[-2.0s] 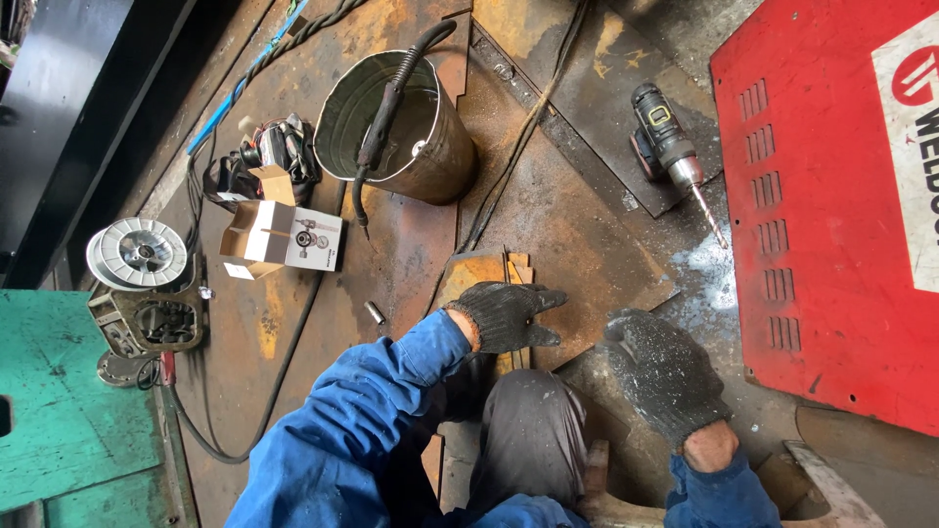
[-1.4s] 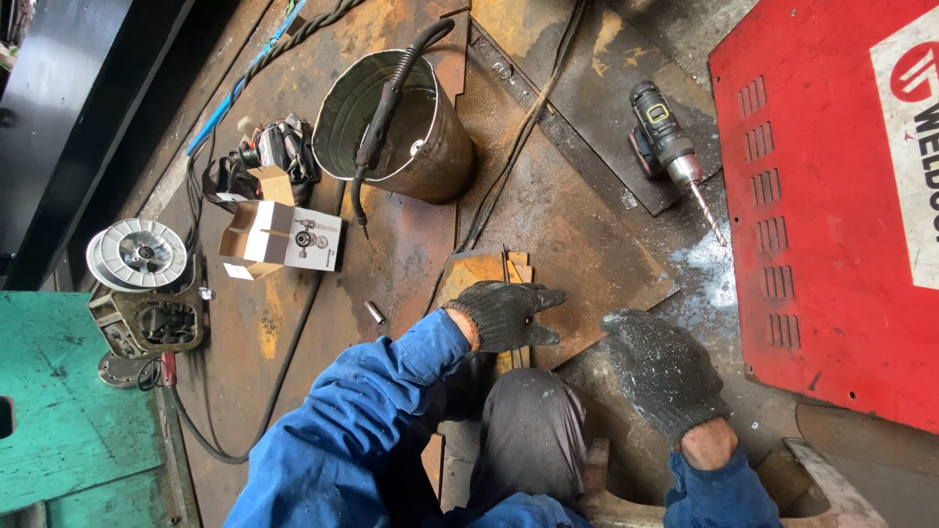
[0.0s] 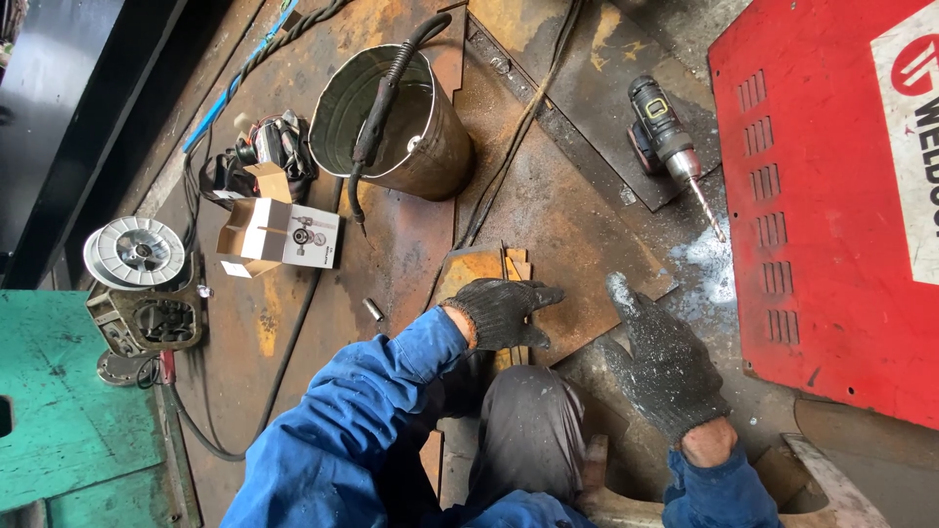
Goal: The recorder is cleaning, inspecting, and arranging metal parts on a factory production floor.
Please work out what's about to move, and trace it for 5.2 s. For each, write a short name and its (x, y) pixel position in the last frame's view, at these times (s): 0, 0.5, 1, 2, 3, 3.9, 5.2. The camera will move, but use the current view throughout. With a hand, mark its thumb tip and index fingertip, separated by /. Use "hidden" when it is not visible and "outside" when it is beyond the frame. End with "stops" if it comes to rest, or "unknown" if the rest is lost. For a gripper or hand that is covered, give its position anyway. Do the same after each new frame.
left hand: (543, 348)/(558, 293) (544, 350)/(558, 292) (561, 334)/(560, 284) (558, 336)/(556, 290) stops
right hand: (608, 346)/(618, 284) (606, 345)/(619, 288) (609, 351)/(593, 310) (594, 357)/(609, 296) (603, 354)/(603, 299) (596, 354)/(610, 286) (610, 357)/(580, 321)

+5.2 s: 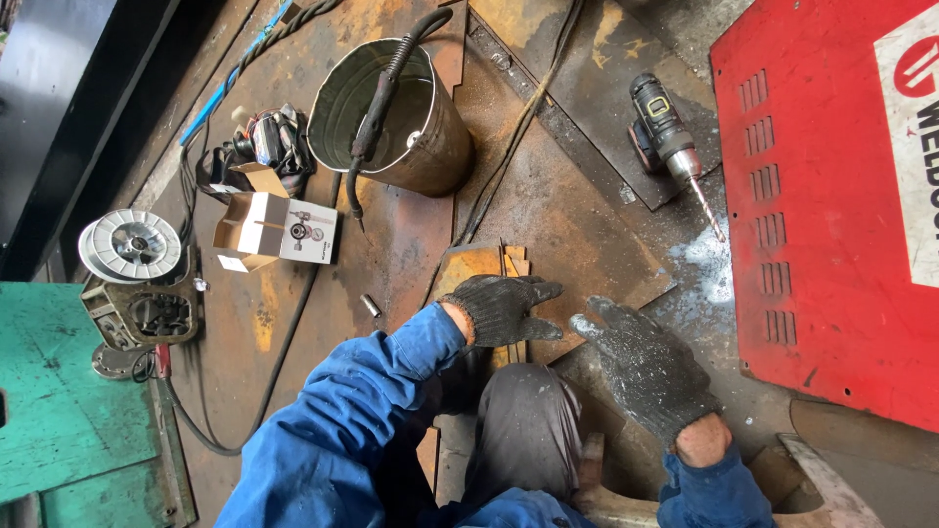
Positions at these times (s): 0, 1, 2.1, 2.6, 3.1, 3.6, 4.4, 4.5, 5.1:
left hand: (557, 339)/(556, 286) (555, 340)/(555, 289) (556, 334)/(554, 283) (556, 335)/(555, 284) (555, 336)/(553, 284) (555, 337)/(554, 285) (524, 312)/(559, 293) (522, 313)/(558, 293) (548, 332)/(556, 288)
right hand: (609, 355)/(580, 319) (589, 353)/(607, 286) (612, 330)/(614, 300) (619, 333)/(625, 285) (608, 337)/(613, 288) (602, 350)/(599, 305) (611, 359)/(587, 331) (626, 374)/(603, 345) (660, 402)/(647, 369)

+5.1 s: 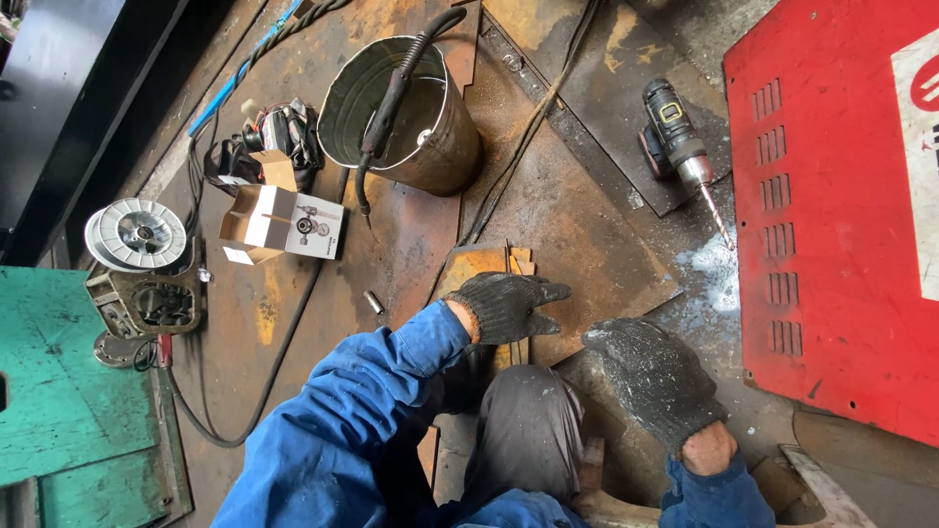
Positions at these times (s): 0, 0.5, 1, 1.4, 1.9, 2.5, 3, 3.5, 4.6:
left hand: (556, 335)/(564, 291) (557, 334)/(566, 292) (557, 335)/(563, 292) (556, 335)/(564, 293) (557, 336)/(563, 293) (569, 328)/(566, 256) (577, 331)/(578, 273) (577, 315)/(579, 263) (573, 325)/(576, 290)
right hand: (663, 410)/(650, 376) (632, 384)/(619, 347) (617, 370)/(607, 341) (618, 357)/(605, 328) (615, 352)/(605, 316) (596, 356)/(604, 299) (600, 355)/(609, 318) (606, 350)/(620, 343) (610, 347)/(624, 336)

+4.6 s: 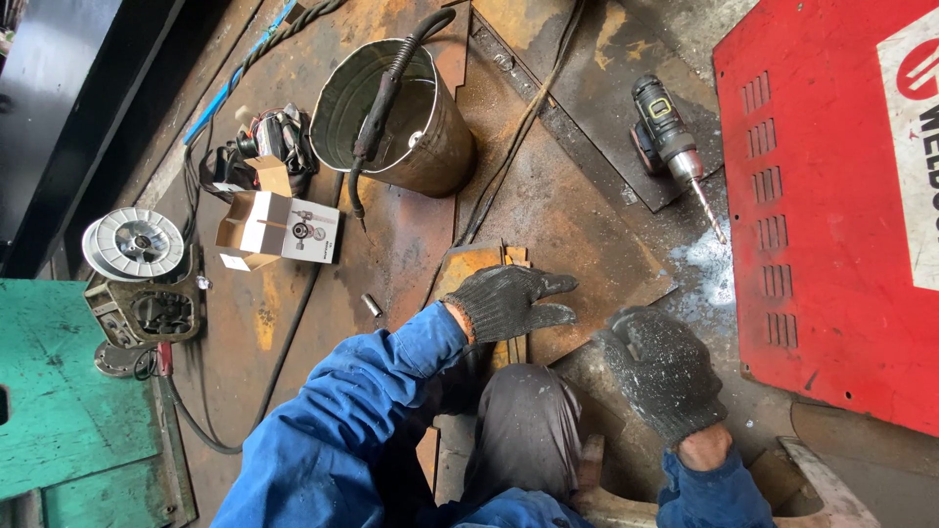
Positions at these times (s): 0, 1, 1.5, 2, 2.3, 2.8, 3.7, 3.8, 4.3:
right hand: (606, 341)/(620, 331) (609, 333)/(620, 323) (620, 339)/(615, 315) (615, 338)/(612, 313) (614, 336)/(612, 315) (614, 336)/(613, 317) (604, 342)/(606, 308) stops

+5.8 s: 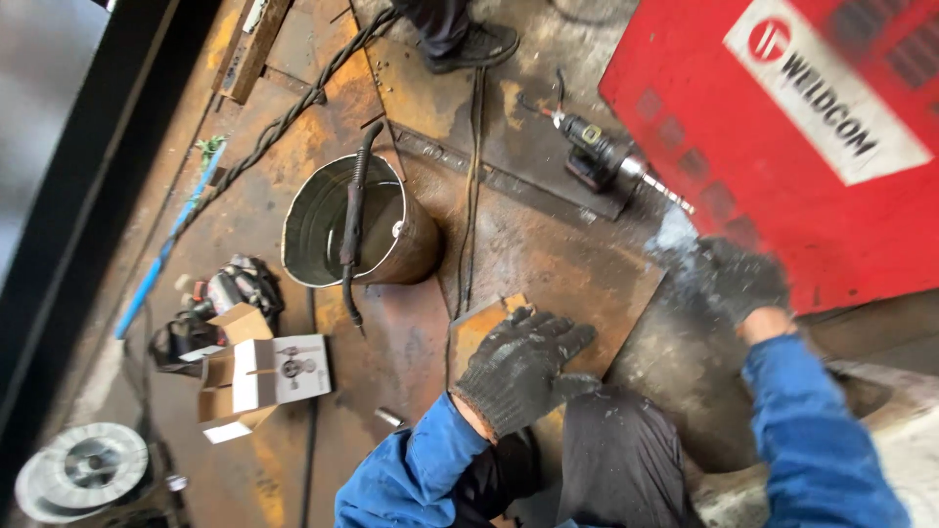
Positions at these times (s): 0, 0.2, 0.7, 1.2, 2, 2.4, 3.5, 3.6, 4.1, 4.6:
left hand: (590, 385)/(588, 330) (590, 383)/(584, 327) (583, 366)/(573, 315) (589, 366)/(579, 319) (593, 359)/(581, 293) (593, 369)/(583, 311) (588, 360)/(579, 307) (589, 364)/(581, 307) stops
right hand: (694, 263)/(704, 245) (646, 301)/(648, 278) (620, 330)/(624, 288) (597, 346)/(597, 318) (596, 341)/(591, 301) (596, 337)/(616, 280) (614, 319)/(603, 298) (614, 318)/(604, 295) (614, 315)/(606, 289) (624, 315)/(610, 286)

